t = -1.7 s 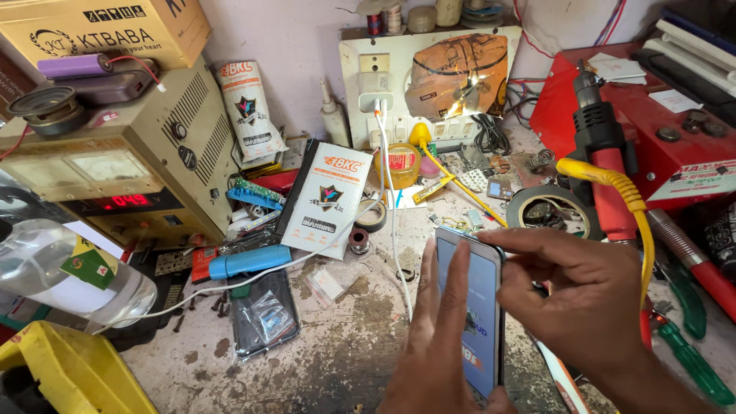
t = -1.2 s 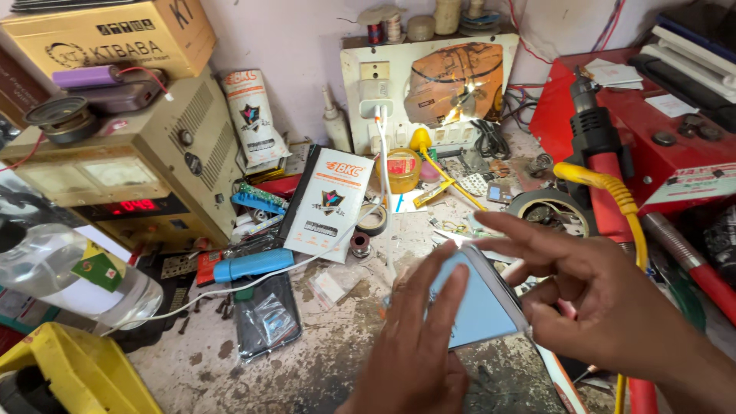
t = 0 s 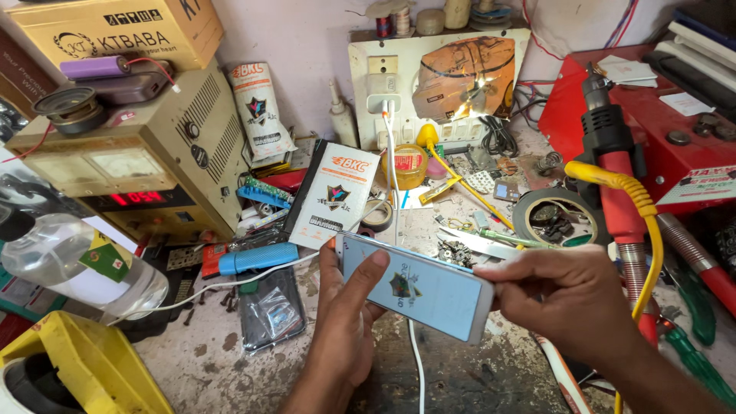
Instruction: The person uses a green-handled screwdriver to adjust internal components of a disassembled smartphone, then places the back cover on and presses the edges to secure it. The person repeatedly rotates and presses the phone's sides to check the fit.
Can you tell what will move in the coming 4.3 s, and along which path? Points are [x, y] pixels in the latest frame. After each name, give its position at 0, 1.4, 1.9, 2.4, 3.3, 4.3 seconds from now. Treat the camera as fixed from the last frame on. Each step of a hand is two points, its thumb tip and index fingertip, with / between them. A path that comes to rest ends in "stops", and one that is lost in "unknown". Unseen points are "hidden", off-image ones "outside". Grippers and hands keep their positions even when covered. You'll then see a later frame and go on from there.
smartphone with BKC screen film: [412, 287] [431, 276] [457, 263] [432, 280] [456, 300] [433, 281]
left hand: [379, 255]/[347, 228] [379, 253]/[377, 226] [422, 274]/[419, 234] [385, 255]/[393, 233] [454, 302]/[442, 279] [418, 285]/[402, 276]
right hand: [498, 288]/[482, 270] [459, 331]/[475, 245] [466, 311]/[497, 230] [470, 309]/[474, 254] [481, 302]/[477, 282] [485, 292]/[487, 267]

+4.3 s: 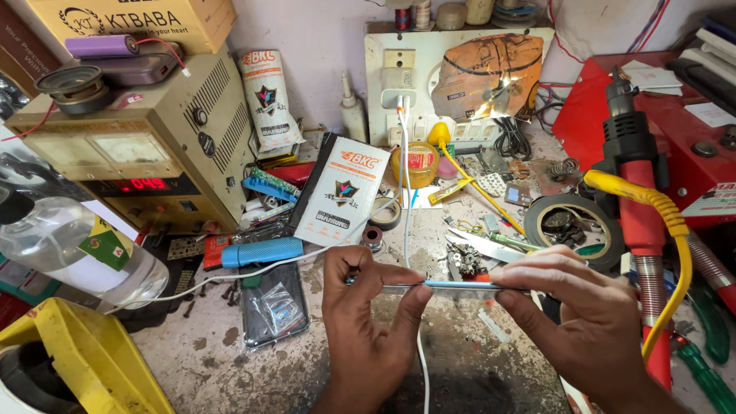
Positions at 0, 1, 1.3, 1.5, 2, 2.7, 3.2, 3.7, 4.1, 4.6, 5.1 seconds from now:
smartphone with BKC screen film: [443, 286] [436, 290] [457, 288] [462, 301] [450, 314] [452, 314] [446, 319] [437, 307] [448, 302] [453, 298] [455, 305]
left hand: [427, 290]/[411, 279] [431, 296]/[409, 277] [424, 284]/[417, 273] [444, 305]/[448, 279] [447, 318]/[436, 299] [459, 332]/[438, 305] [450, 330]/[442, 307] [437, 305]/[422, 282] [429, 297]/[419, 286] [426, 296]/[427, 270] [445, 307]/[438, 287]
right hand: [496, 299]/[499, 275] [504, 312]/[502, 275] [508, 305]/[513, 275] [501, 313]/[510, 290] [490, 340]/[497, 309] [482, 337]/[487, 308] [473, 346]/[481, 310] [474, 323]/[484, 306] [468, 320]/[473, 292] [476, 310]/[479, 284] [478, 321]/[480, 299]

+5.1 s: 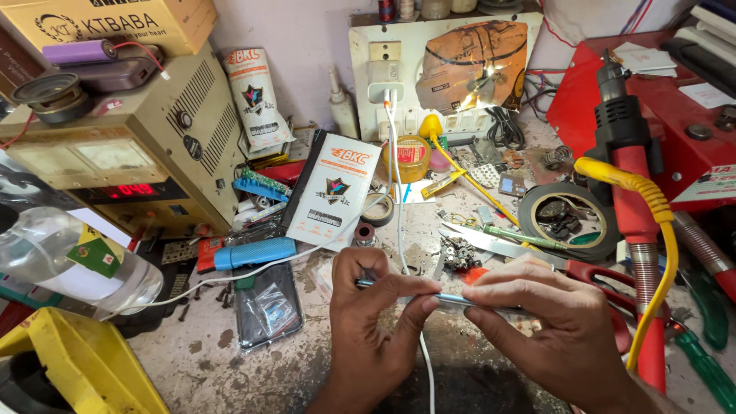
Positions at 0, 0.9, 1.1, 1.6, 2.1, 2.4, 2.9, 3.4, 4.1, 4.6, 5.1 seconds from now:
smartphone with BKC screen film: [449, 300] [452, 301] [447, 290] [445, 300] [436, 289] [441, 292] [452, 300] [450, 289] [466, 289] [457, 288] [466, 305]
left hand: [438, 302]/[431, 283] [445, 305]/[435, 282] [432, 298]/[420, 278] [436, 296]/[429, 274] [421, 292]/[419, 273] [426, 292]/[425, 273] [428, 300]/[428, 276] [412, 285]/[414, 263] [425, 294]/[438, 273] [436, 301]/[426, 263] [442, 311]/[440, 288]
right hand: [472, 315]/[474, 293] [469, 315]/[472, 291] [476, 305]/[479, 278] [479, 299]/[477, 275] [494, 298]/[491, 271] [496, 298]/[492, 272] [505, 319]/[512, 286] [483, 313]/[489, 273] [494, 300]/[499, 268] [496, 292]/[486, 270] [487, 311]/[485, 287]

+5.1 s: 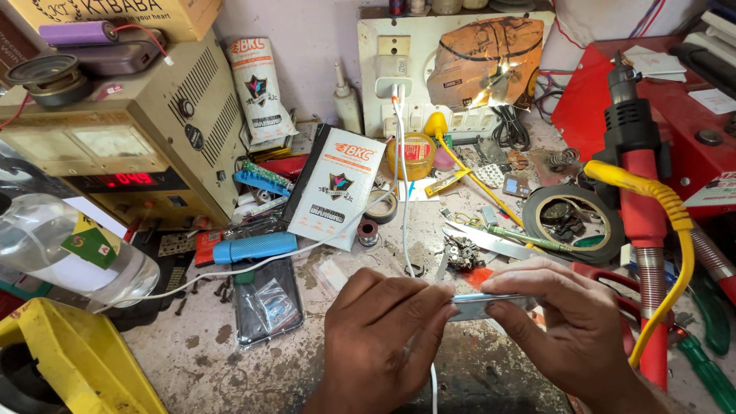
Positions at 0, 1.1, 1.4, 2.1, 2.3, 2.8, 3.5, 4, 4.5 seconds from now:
smartphone with BKC screen film: [471, 306] [463, 307] [469, 313] [467, 319] [465, 319] [464, 313] [449, 303] [448, 301] [456, 306]
left hand: [448, 311]/[448, 288] [448, 304]/[431, 285] [454, 311]/[445, 297] [457, 312]/[448, 288] [455, 315]/[448, 295] [450, 309]/[443, 288] [434, 297]/[435, 276] [431, 297]/[433, 262] [433, 298]/[396, 227]
right hand: [491, 312]/[490, 288] [490, 311]/[493, 284] [486, 321]/[490, 305] [482, 314]/[482, 297] [480, 319]/[482, 302] [476, 314]/[478, 294] [474, 307]/[474, 287] [472, 303]/[468, 280] [472, 308]/[471, 287]

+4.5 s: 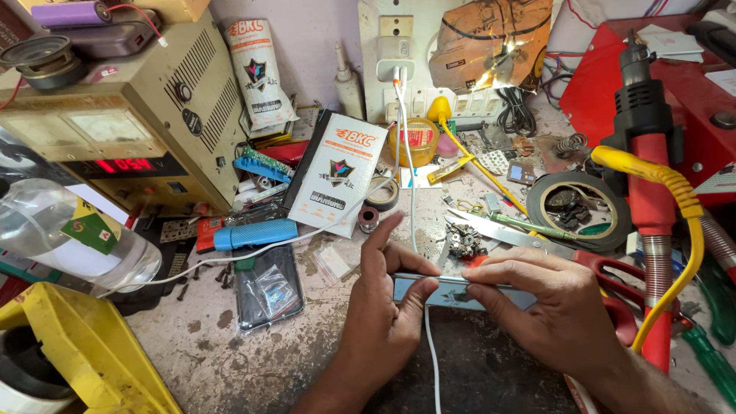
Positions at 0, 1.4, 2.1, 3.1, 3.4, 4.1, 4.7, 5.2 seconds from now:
smartphone with BKC screen film: [458, 292] [463, 297] [472, 340] [435, 287] [447, 298] [456, 299] [451, 328] [440, 324]
left hand: [435, 284]/[398, 213] [448, 284]/[444, 274] [459, 299]/[442, 299] [399, 253]/[389, 275] [443, 282]/[415, 276] [424, 269]/[444, 269] [440, 263]/[443, 289] [416, 258]/[432, 265]
right hand: [474, 295]/[473, 274] [474, 295]/[470, 273] [472, 293]/[488, 301] [478, 283]/[462, 250] [493, 262]/[475, 231] [489, 273]/[489, 222] [491, 273]/[474, 251] [471, 303]/[467, 240]

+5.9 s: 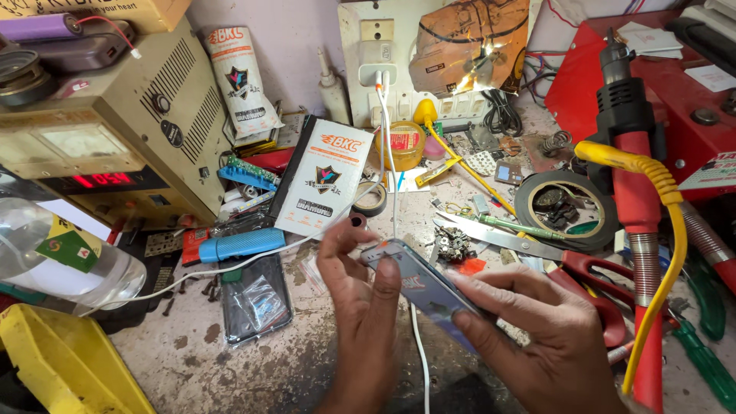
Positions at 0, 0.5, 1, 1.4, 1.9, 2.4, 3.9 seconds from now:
smartphone with BKC screen film: [431, 293] [443, 301] [451, 305] [455, 304] [452, 301] [453, 307] [454, 295]
left hand: [383, 263]/[371, 230] [412, 281]/[413, 272] [407, 277]/[415, 273] [407, 279]/[417, 271] [403, 274]/[413, 266] [419, 287]/[422, 277] [420, 278]/[410, 266]
right hand: [458, 326]/[455, 281] [459, 317]/[450, 282] [459, 317]/[459, 286] [461, 316]/[465, 284] [459, 312]/[457, 270] [464, 318]/[463, 292] [467, 304]/[466, 275]

